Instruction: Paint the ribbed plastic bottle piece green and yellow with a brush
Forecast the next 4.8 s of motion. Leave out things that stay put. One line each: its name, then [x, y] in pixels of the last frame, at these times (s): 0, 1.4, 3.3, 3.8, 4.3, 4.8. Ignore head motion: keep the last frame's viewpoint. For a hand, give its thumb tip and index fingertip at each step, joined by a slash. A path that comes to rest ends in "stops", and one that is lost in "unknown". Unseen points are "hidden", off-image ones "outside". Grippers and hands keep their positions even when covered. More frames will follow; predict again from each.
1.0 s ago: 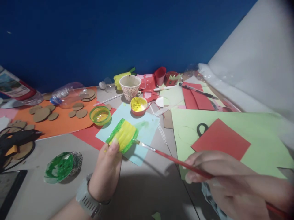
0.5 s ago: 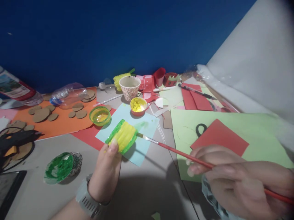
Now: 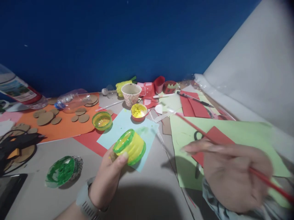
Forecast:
yellow and green ribbed plastic bottle piece: [130, 147] [148, 171] [134, 151] stops
red-handled paintbrush: hidden [188, 171] [219, 188] [221, 190] [224, 191] [236, 185]
left hand: [127, 148]/[133, 140] [155, 197]/[145, 149] [138, 155]/[136, 141] [142, 155]/[136, 140] [142, 154]/[136, 143] [139, 153]/[137, 141]

